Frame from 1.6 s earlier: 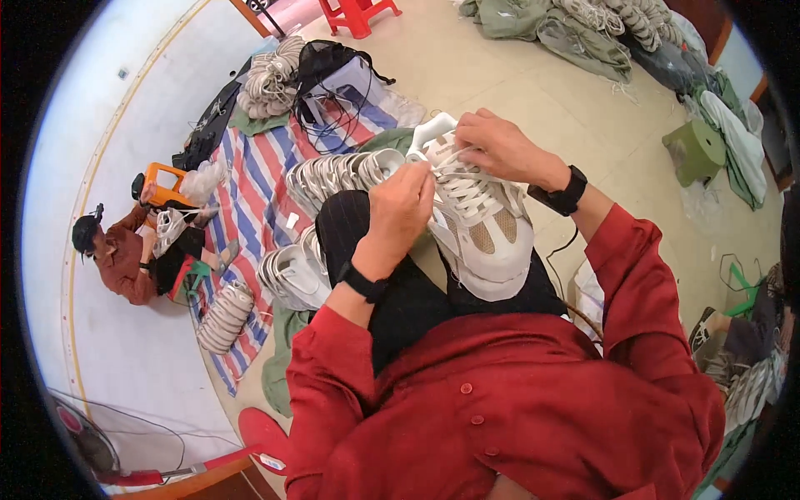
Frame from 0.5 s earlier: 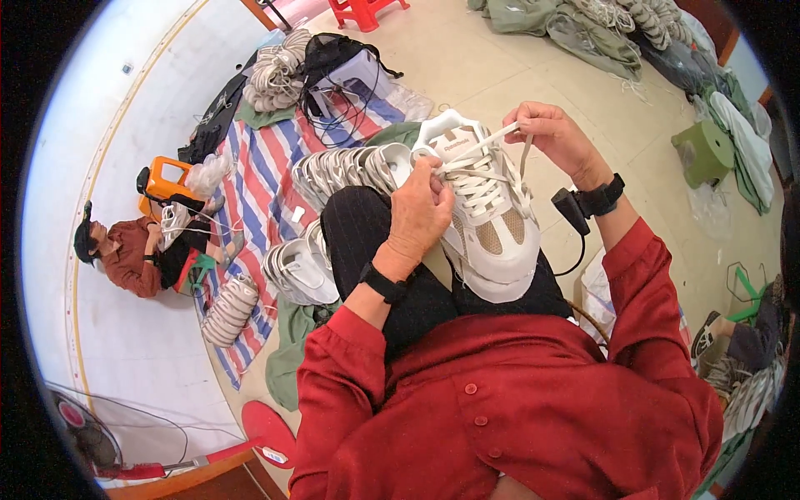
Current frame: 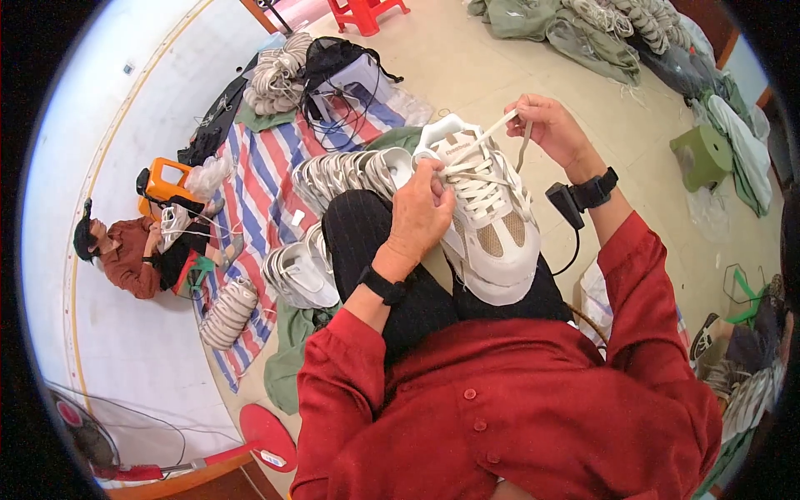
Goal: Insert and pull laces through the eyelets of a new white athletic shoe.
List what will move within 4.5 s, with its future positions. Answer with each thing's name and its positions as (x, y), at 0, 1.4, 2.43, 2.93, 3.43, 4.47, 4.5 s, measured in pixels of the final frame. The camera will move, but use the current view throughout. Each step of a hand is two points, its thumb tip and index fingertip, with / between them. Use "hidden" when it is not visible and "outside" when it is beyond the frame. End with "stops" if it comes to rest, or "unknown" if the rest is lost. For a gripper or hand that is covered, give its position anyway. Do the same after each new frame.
white and tan athletic shoe upper: (482, 210) (476, 218) (472, 218) (472, 216) (460, 217) (473, 212) (473, 212)
flat off-white shoelace: (474, 175) (471, 186) (465, 190) (468, 189) (449, 188) (454, 177) (454, 179)
left hand: (448, 191)/(440, 168) (462, 155)/(463, 157) (461, 166)/(462, 167) (459, 161)/(458, 162) (432, 167)/(425, 165) (305, 251)/(302, 258) (304, 253)/(302, 259)
right hand: (520, 107)/(511, 113) (488, 161)/(486, 158) (479, 162)/(481, 163) (483, 144)/(483, 163) (465, 147)/(465, 162) (485, 139)/(481, 150) (488, 139)/(482, 148)

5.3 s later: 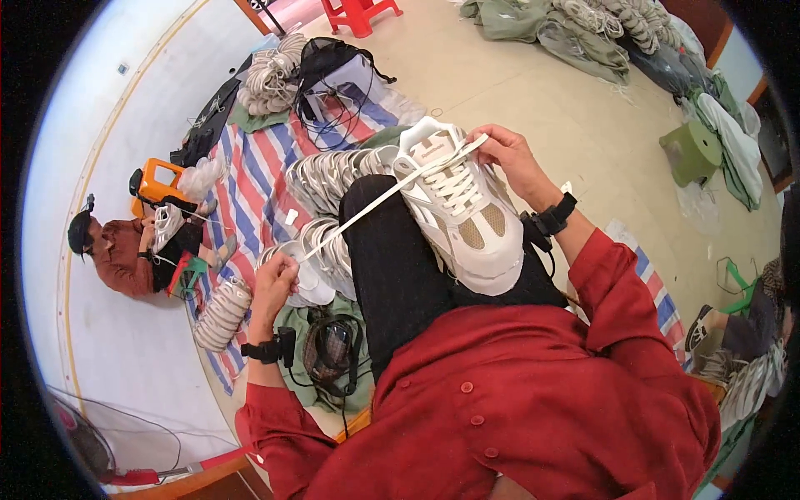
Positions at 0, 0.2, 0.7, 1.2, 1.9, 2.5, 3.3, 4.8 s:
left hand: (293, 267)/(294, 271) (300, 265)/(301, 269) (294, 259)/(295, 262) (259, 259)/(261, 262) (248, 276)/(250, 280) (244, 283)/(244, 287) (373, 204)/(372, 184) (389, 189)/(389, 185)
right hand: (478, 137)/(468, 143) (479, 140)/(470, 144) (479, 142)/(472, 153) (470, 154)/(472, 151) (470, 155)/(467, 148) (473, 147)/(465, 140) (461, 143)/(458, 140) (489, 134)/(479, 122)

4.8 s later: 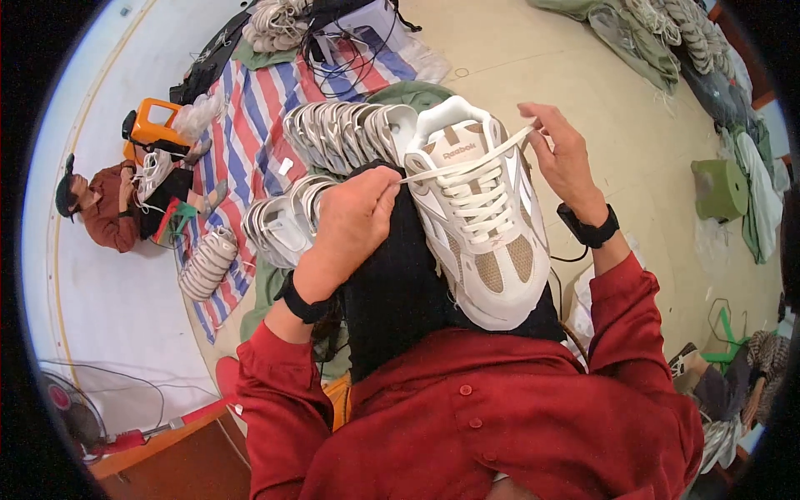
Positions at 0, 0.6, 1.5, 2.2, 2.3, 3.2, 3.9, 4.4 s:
left hand: (395, 186)/(395, 181) (427, 188)/(429, 168) (443, 184)/(443, 181) (433, 190)/(435, 186) (432, 191)/(436, 189) (436, 189)/(441, 179) (434, 195)/(440, 181) (441, 186)/(439, 188)
right hand: (531, 131)/(523, 115) (502, 165)/(493, 153) (491, 178)/(495, 173) (518, 158)/(511, 156) (517, 162)/(511, 160) (506, 157)/(495, 145) (503, 149)/(504, 141) (501, 144)/(500, 142)

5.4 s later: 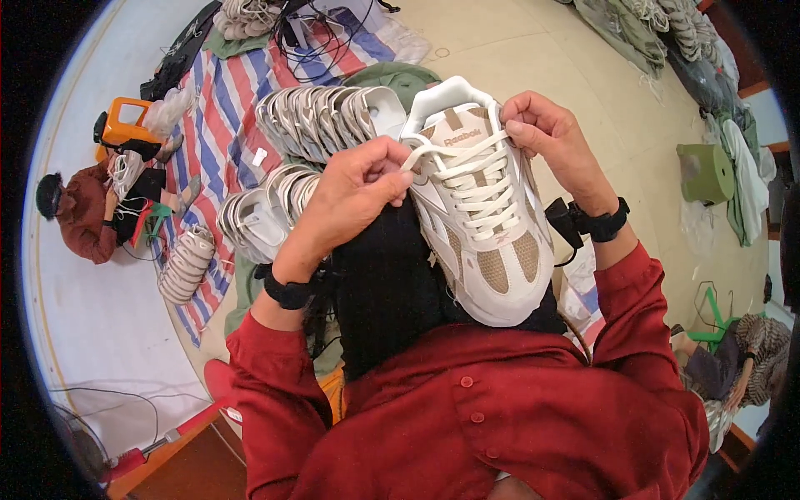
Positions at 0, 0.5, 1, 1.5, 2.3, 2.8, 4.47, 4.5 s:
left hand: (415, 175)/(417, 169) (395, 155)/(399, 130) (452, 188)/(451, 178) (442, 196)/(442, 190) (441, 205)/(453, 198) (421, 193)/(436, 178) (448, 213)/(448, 214) (447, 214)/(449, 214)
right hand: (510, 125)/(503, 121) (523, 155)/(516, 142) (513, 173)/(510, 163) (519, 206)/(514, 194) (522, 198)/(518, 189) (520, 189)/(515, 177) (525, 147)/(521, 138) (526, 149)/(522, 140)

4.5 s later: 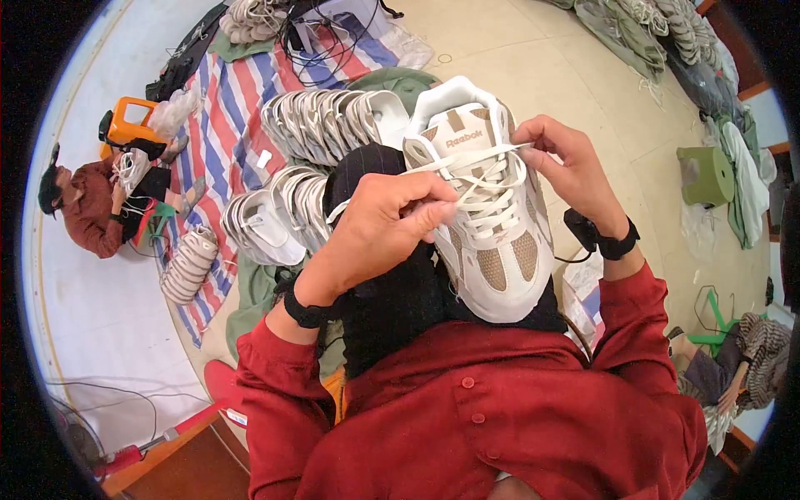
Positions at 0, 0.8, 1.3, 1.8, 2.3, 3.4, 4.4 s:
flat off-white shoelace: (480, 180) (477, 172) (478, 168) (478, 161) (478, 168) (479, 177) (483, 180)
left hand: (448, 211)/(450, 211) (372, 187)/(381, 166) (303, 219)/(298, 223) (293, 230)/(291, 232) (301, 236)/(297, 240) (325, 188)/(324, 185) (437, 158)/(431, 156)
right hand: (524, 150)/(521, 141) (591, 106)/(588, 101) (616, 134)/(612, 133) (630, 168)/(627, 165) (552, 130)/(546, 127) (519, 135)/(519, 131) (520, 133)/(519, 135)

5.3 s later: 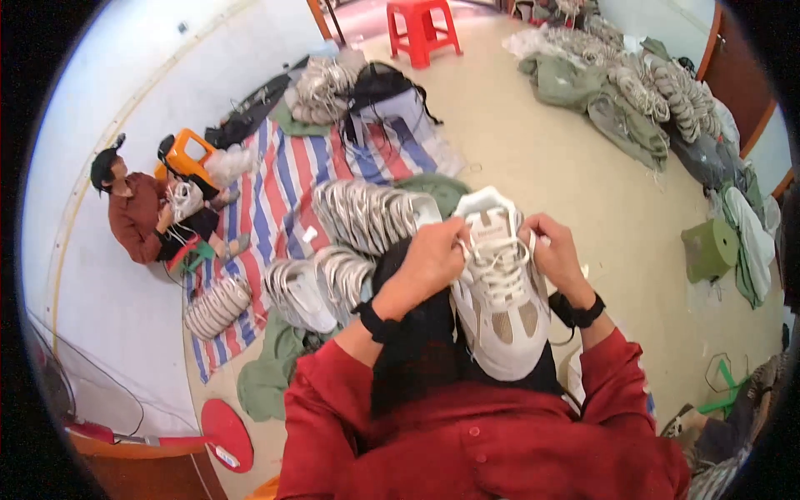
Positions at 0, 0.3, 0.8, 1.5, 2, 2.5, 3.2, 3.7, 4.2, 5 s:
left hand: (456, 242)/(466, 237) (463, 244)/(469, 239) (464, 241)/(470, 236) (463, 243)/(460, 244) (454, 244)/(448, 241) (457, 248)/(456, 255) (459, 243)/(453, 248) (444, 242)/(446, 243) (461, 256)/(460, 252) (458, 251)/(465, 239)
right hand: (523, 231)/(524, 232) (523, 234)/(524, 236) (522, 233)/(523, 233) (522, 232)/(523, 231) (541, 212)/(535, 207) (480, 244)/(478, 240) (473, 246)/(470, 242) (512, 206)/(515, 210) (557, 204)/(557, 204) (506, 216)/(504, 210)

